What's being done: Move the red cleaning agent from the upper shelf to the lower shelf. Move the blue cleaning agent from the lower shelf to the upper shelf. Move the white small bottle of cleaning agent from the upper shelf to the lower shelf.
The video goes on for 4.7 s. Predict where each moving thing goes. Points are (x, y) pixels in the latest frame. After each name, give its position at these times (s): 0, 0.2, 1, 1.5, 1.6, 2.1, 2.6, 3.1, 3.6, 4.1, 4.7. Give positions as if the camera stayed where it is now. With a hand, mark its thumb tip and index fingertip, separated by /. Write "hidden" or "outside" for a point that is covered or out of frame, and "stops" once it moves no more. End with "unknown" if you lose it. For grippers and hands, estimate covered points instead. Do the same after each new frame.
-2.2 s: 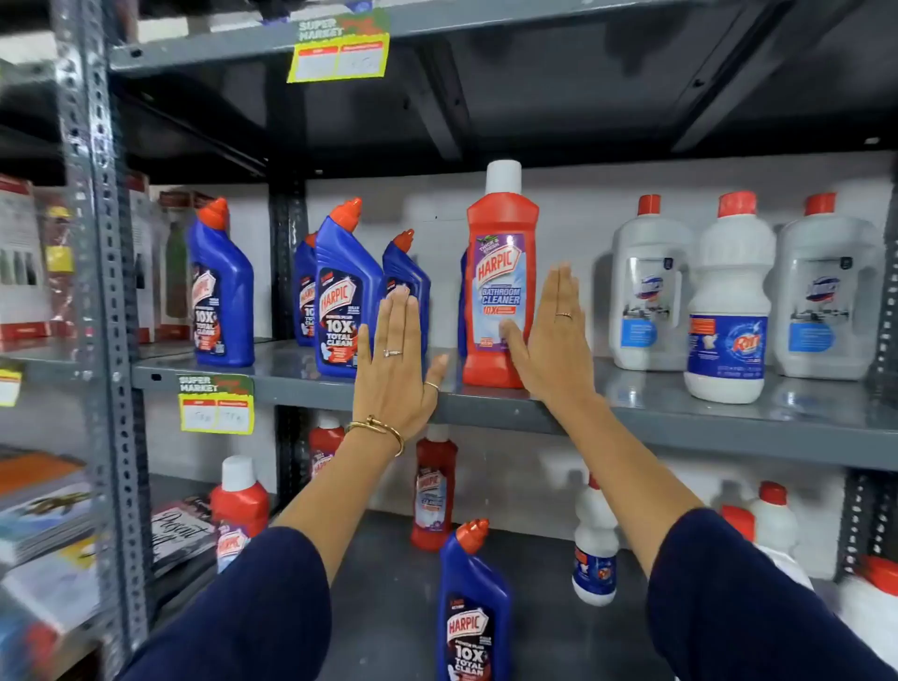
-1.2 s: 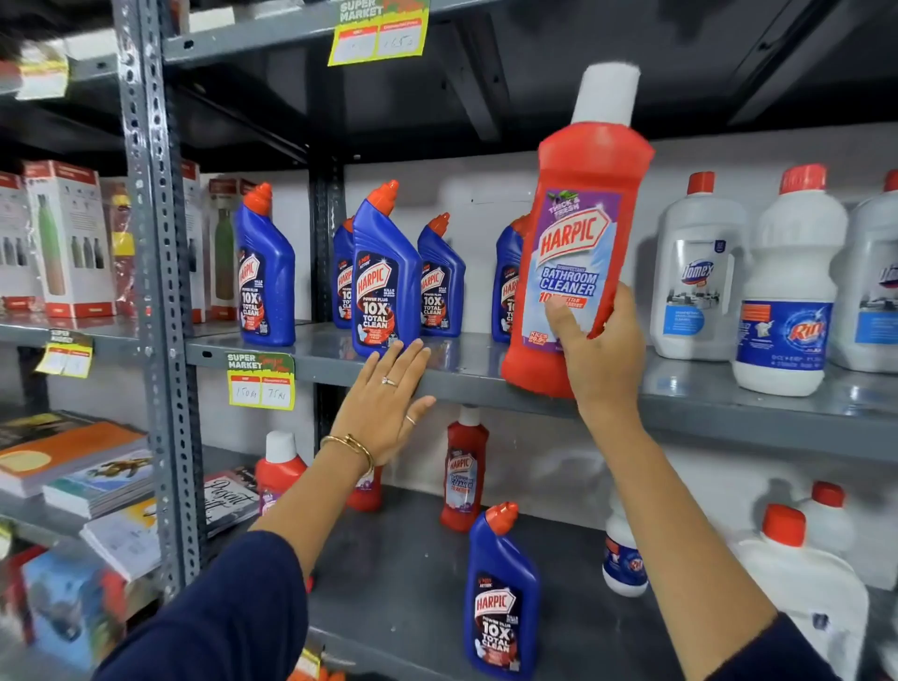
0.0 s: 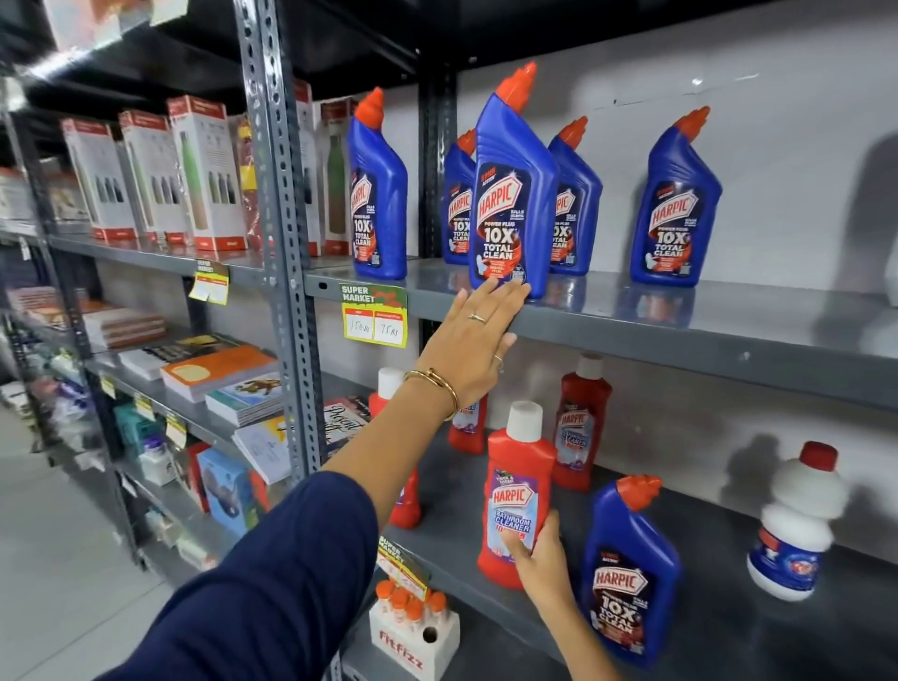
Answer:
red Harpic bathroom cleaner bottle: (516, 498) (517, 498) (539, 509) stops
blue Harpic toilet cleaner bottle: (627, 573) (627, 573) (633, 577) (701, 515) (773, 469) (887, 145) (719, 195) (701, 194) stops
left hand: (507, 325)/(520, 275) (510, 328)/(521, 277) (637, 334)/(613, 290) (633, 341)/(610, 294) (634, 341)/(613, 291) (667, 341)/(614, 288) (662, 337)/(614, 293) (654, 331)/(611, 299) (662, 337)/(615, 294) (782, 346)/(771, 286) outside
right hand: (504, 536)/(535, 516) (505, 537)/(534, 515) (605, 566)/(655, 541) (645, 516)/(729, 489) (696, 478)/(813, 443) (810, 154)/outside (693, 169)/(752, 153) (678, 178)/(737, 158) (683, 191)/(737, 172) outside outside

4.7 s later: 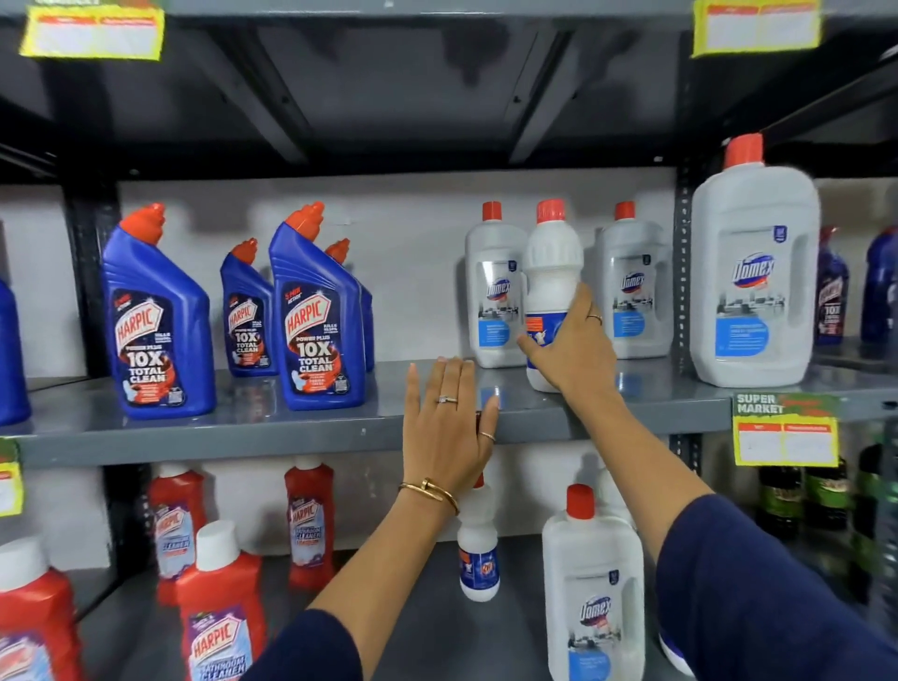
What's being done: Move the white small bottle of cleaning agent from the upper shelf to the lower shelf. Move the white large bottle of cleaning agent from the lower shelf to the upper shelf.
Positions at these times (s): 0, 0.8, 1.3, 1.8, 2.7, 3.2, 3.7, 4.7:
small white Rin bottle with red cap: (553, 292) (642, 336) (528, 583) (507, 619) stops
large white Domex bottle with red cap: (593, 597) (593, 597) (593, 597) (593, 597) (593, 602) (595, 590) (604, 590) (575, 260)
left hand: (493, 397)/(465, 377) (484, 410)/(463, 363) (479, 403)/(453, 367) (480, 403)/(454, 366) (515, 416)/(495, 369) (518, 416)/(495, 376) (513, 413)/(493, 374) (474, 416)/(434, 370)
right hand: (519, 334)/(579, 283) (566, 398)/(667, 348) (477, 619)/(533, 569) (473, 662)/(510, 616) (557, 617)/(582, 596) (538, 626)/(603, 593) (543, 623)/(611, 582) (510, 293)/(617, 248)

